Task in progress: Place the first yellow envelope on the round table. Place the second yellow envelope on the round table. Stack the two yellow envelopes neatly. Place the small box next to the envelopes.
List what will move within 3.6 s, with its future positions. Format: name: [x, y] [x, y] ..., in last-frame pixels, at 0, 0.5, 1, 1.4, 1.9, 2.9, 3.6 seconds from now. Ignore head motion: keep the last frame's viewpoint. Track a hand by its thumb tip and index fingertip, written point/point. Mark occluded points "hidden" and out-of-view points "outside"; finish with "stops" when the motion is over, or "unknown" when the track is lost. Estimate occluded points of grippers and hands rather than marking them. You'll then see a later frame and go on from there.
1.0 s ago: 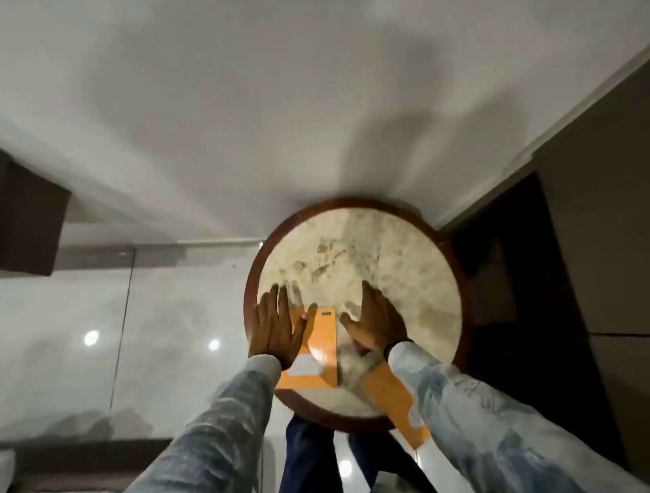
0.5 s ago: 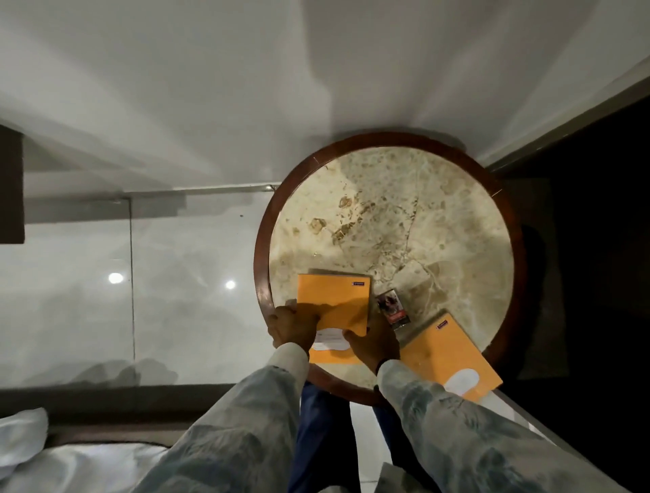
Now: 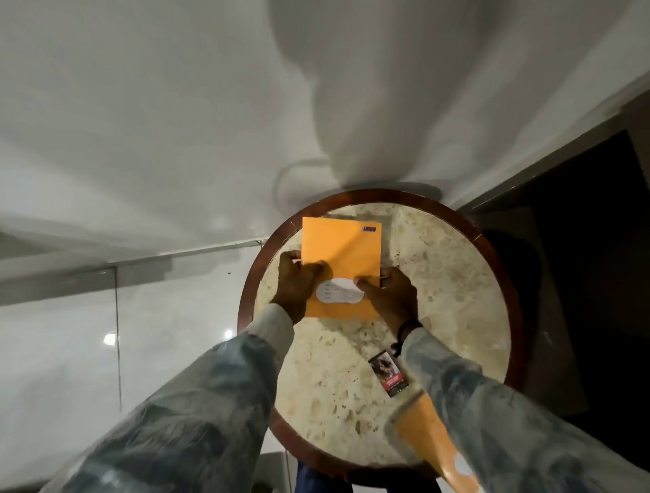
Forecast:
yellow envelope with white label: [341, 267] [357, 262] [357, 262] [357, 262] [360, 259] [368, 251] hidden
yellow envelope with white label: [439, 442] [439, 442] [455, 437] [467, 401] [359, 262] [368, 262] [351, 260]
left hand: [321, 261]/[306, 257] [350, 335]/[327, 326] [441, 446]/[414, 450] [441, 402]/[419, 397] [341, 261]/[322, 257] [347, 268]/[329, 243] [364, 258]/[341, 227]
right hand: [355, 280]/[370, 280] [417, 338]/[431, 322] [474, 457]/[498, 414] [483, 423]/[505, 395] [380, 281]/[396, 272] [386, 270]/[394, 256] [383, 308]/[398, 295]

